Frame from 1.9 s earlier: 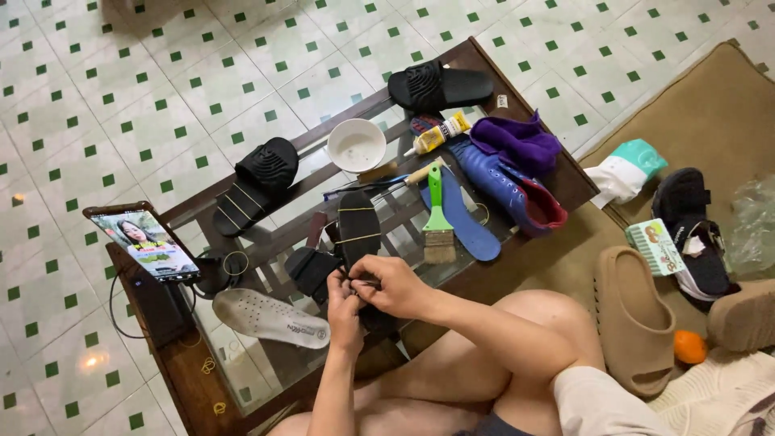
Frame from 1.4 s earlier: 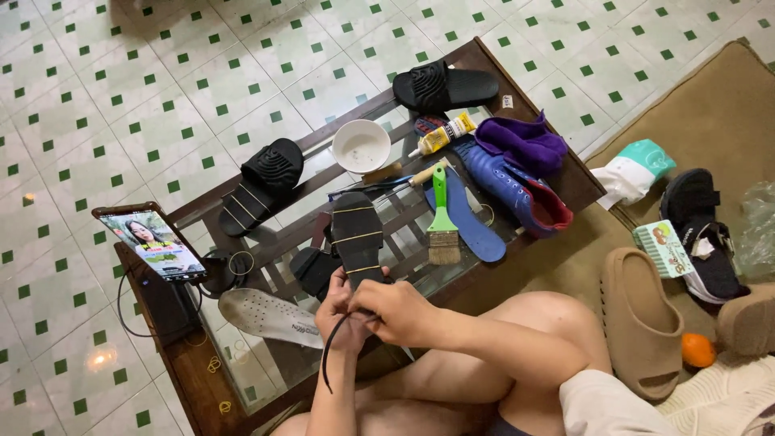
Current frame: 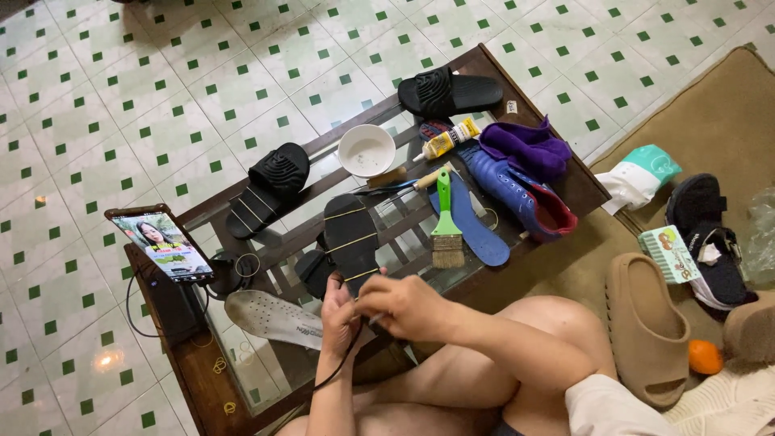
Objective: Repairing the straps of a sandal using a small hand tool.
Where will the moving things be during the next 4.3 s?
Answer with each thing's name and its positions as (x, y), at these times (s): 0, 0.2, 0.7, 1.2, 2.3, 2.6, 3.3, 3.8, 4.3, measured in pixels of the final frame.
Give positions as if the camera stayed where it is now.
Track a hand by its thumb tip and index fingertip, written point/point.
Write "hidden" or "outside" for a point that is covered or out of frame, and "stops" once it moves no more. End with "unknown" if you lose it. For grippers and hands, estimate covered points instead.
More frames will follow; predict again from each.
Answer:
right hand: (377, 311)/(358, 311) (388, 290)/(375, 287) (389, 295)/(385, 296) stops

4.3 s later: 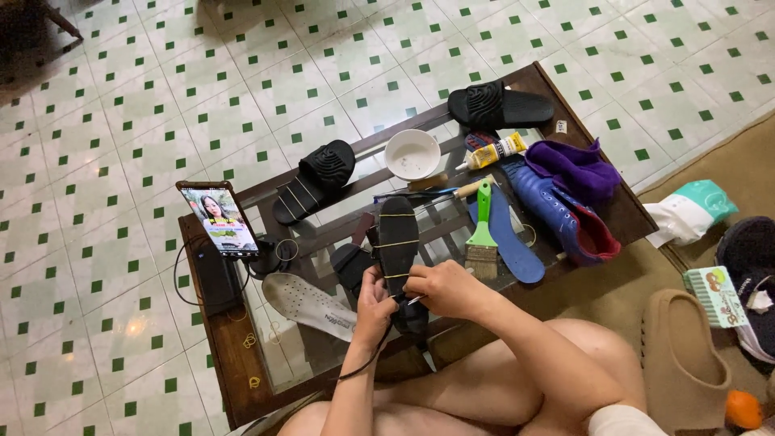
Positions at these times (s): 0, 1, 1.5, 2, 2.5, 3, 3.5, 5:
black sandal wrapped with rubber bands: (400, 259) (397, 256) (401, 252) (401, 260) (395, 264) (380, 263) (375, 265) (378, 253)
small metal hand tool: (413, 300) (412, 298) (417, 295) (419, 292) (413, 291) (407, 290) (429, 265) (406, 265)
left hand: (398, 309)/(389, 267) (400, 307)/(389, 265) (403, 305)/(393, 262) (401, 296)/(386, 268) (399, 298)/(384, 271) (389, 308)/(367, 276) (387, 311)/(362, 273) (377, 297)/(363, 264)
right hand: (420, 290)/(414, 293) (421, 288)/(416, 291) (418, 286)/(418, 290) (416, 288)/(418, 293) (410, 296)/(417, 292) (405, 298)/(408, 293) (428, 272)/(421, 260) (404, 268)/(398, 264)

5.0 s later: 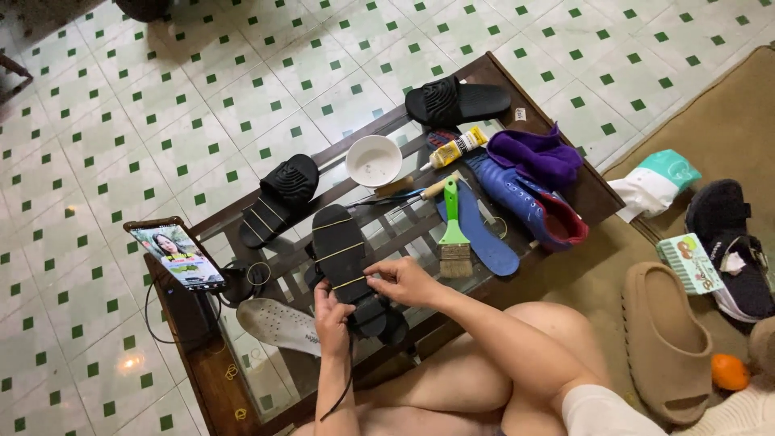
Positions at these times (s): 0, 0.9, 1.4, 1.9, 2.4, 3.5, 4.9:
small metal hand tool: (373, 277) (381, 269) (385, 263) (382, 259) (384, 260) (395, 256) (388, 260)
right hand: (371, 281)/(365, 277) (381, 270)/(370, 266) (381, 267)/(373, 263) (385, 263)/(376, 258) (387, 267)/(377, 260) (394, 256)/(384, 253) (389, 264)/(381, 259)

